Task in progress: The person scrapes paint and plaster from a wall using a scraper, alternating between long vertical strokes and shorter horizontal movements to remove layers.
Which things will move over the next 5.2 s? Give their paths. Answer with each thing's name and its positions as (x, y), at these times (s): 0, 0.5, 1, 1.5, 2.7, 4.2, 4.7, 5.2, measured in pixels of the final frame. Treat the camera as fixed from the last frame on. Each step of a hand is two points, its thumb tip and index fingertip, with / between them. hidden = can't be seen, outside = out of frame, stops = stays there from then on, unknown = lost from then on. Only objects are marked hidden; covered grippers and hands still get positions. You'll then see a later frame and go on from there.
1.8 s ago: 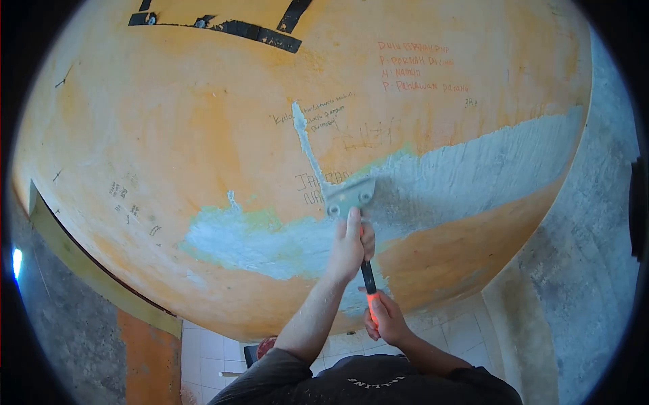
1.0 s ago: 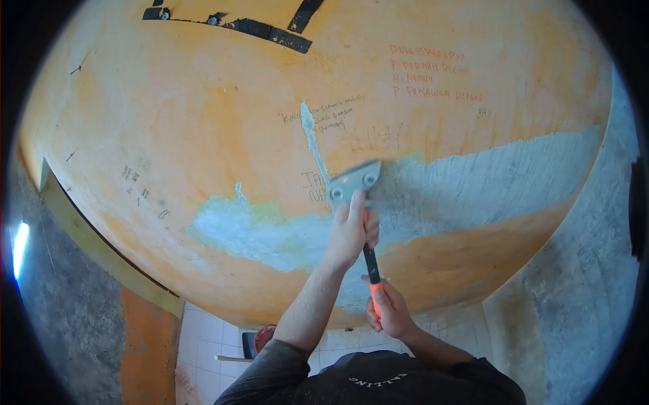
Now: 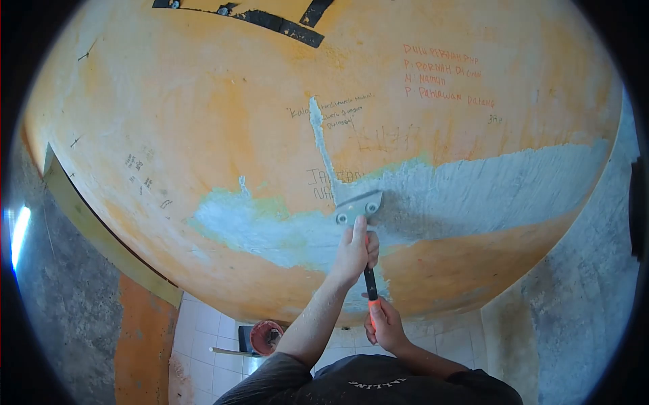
paint scraper with black and orange handle: (369, 274) (368, 261) (366, 265) (366, 267) (353, 259) (344, 237) (361, 267) (361, 261)
left hand: (361, 215)/(366, 241) (367, 197)/(379, 211) (365, 201)/(376, 217) (369, 205)/(375, 219) (324, 200)/(344, 208) (312, 171)/(340, 182) (365, 205)/(377, 216) (361, 197)/(373, 207)
right hand: (374, 305)/(362, 297) (372, 295)/(356, 289) (369, 299)/(357, 290) (370, 296)/(359, 288) (369, 307)/(377, 288) (365, 296)/(373, 274) (374, 307)/(348, 303) (377, 300)/(353, 304)

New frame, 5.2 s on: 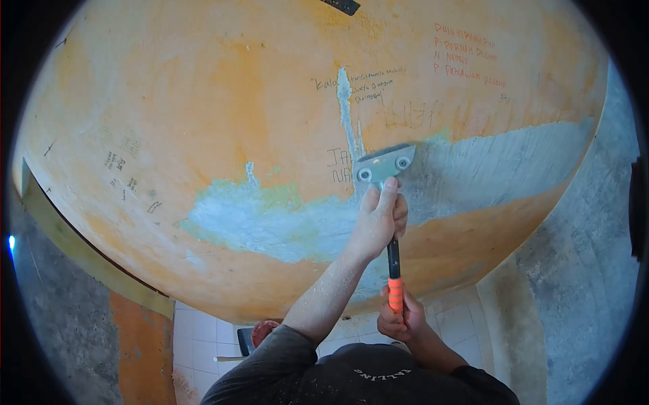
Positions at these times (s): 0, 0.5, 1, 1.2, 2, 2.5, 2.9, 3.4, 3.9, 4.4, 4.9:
paint scraper with black and orange handle: (392, 244) (393, 226) (395, 243) (396, 228) (396, 212) (392, 237) (394, 232) (397, 227) (402, 218) (405, 224) (405, 215)
left hand: (392, 176)/(402, 185) (387, 152)/(398, 164) (391, 169)/(400, 180) (393, 152)/(402, 163) (389, 129)/(397, 142) (392, 154)/(396, 168) (394, 153)/(399, 165) (394, 152)/(402, 167) (400, 140)/(409, 154) (399, 148)/(407, 160) (399, 135)/(406, 145)
right hand: (407, 283)/(386, 291) (412, 268)/(386, 278) (414, 283)/(389, 294) (414, 271)/(389, 282) (417, 261)/(389, 274) (410, 276)/(384, 289) (416, 272)/(388, 282) (417, 269)/(392, 278) (420, 261)/(395, 271) (427, 266)/(401, 278) (428, 259)/(400, 272)

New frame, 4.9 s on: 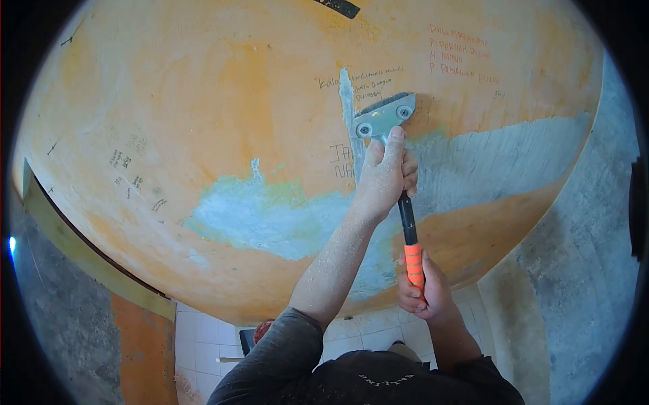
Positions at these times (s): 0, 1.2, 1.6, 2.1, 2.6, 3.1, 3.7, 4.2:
paint scraper with black and orange handle: (405, 207) (401, 200) (400, 193) (402, 175) (402, 187) (404, 184) (404, 182) (404, 204)
left hand: (397, 130)/(405, 140) (395, 117)/(403, 130) (393, 104)/(403, 116) (395, 89)/(403, 102) (396, 97)/(405, 110) (397, 96)/(405, 108) (398, 95)/(407, 107) (401, 126)/(410, 136)
right hand: (428, 250)/(402, 262) (425, 244)/(396, 257) (425, 242)/(395, 254) (429, 228)/(396, 240) (427, 238)/(395, 251) (429, 234)/(398, 246) (428, 231)/(398, 240) (425, 249)/(398, 257)

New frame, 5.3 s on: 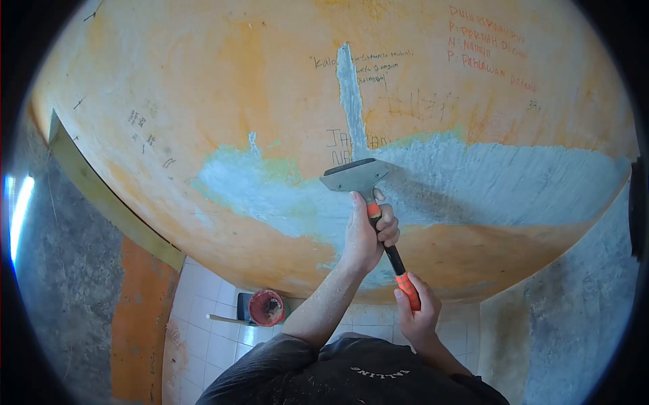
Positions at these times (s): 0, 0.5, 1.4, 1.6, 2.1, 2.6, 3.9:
paint scraper with black and orange handle: (389, 248) (384, 243) (369, 241) (370, 238) (369, 233) (371, 248) (389, 235)
left hand: (350, 191)/(381, 197) (345, 176)/(381, 188) (335, 169)/(372, 184) (339, 166)/(376, 181) (332, 157)/(373, 173) (354, 170)/(382, 187) (390, 159)/(411, 178)
right hand: (400, 292)/(410, 274) (395, 297)/(403, 275) (378, 298)/(389, 278) (376, 295)/(387, 275) (377, 289)/(388, 267) (375, 297)/(368, 279) (402, 275)/(375, 286)

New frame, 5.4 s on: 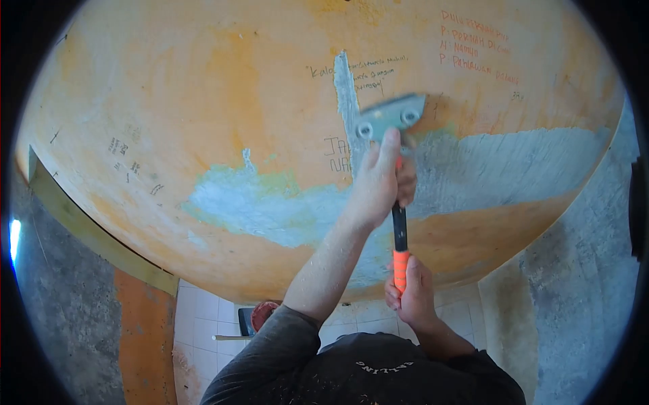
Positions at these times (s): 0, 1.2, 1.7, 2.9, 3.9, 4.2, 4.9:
paint scraper with black and orange handle: (399, 211) (394, 189) (394, 180) (379, 257) (373, 239) (383, 250) (387, 242)
left hand: (389, 128)/(412, 149) (382, 93)/(401, 127) (388, 83)/(406, 116) (344, 210)/(372, 212) (348, 175)/(370, 190) (359, 189)/(381, 202) (361, 177)/(384, 191)
right hand: (414, 256)/(390, 269) (414, 236)/(388, 248) (413, 230)/(386, 243) (389, 293)/(401, 286) (385, 289)/(392, 270) (394, 295)/(401, 277) (401, 291)/(407, 273)

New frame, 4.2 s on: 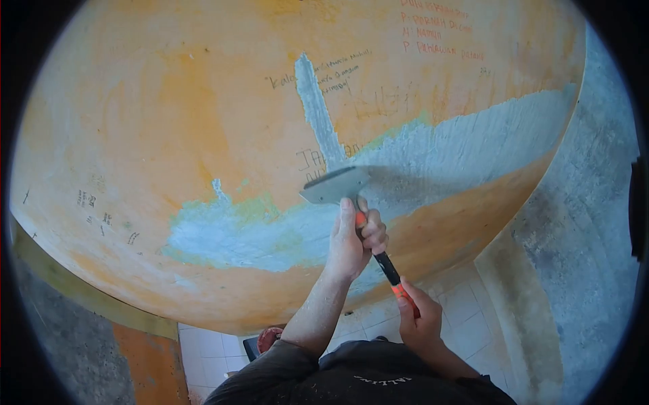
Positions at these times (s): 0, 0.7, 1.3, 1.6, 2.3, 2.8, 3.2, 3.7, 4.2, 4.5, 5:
paint scraper with black and orange handle: (380, 256) (384, 247) (384, 251) (385, 252) (391, 237) (390, 247) (387, 254) (394, 241) (394, 240) (393, 236) (393, 243)
left hand: (342, 199)/(368, 208) (342, 186)/(370, 196) (346, 191)/(372, 197) (346, 190)/(372, 196) (343, 171)/(372, 177) (345, 190)/(371, 191) (340, 199)/(368, 200) (350, 184)/(376, 186) (343, 183)/(369, 184) (346, 177)/(370, 179) (350, 184)/(373, 187)
right hand: (402, 299)/(404, 278) (408, 293)/(409, 273) (406, 296)/(409, 276) (406, 296)/(408, 275) (412, 282)/(417, 257) (416, 297)/(422, 277) (416, 300)/(420, 282) (421, 294)/(427, 274) (427, 288)/(429, 270) (428, 285)/(430, 266) (426, 292)/(428, 273)

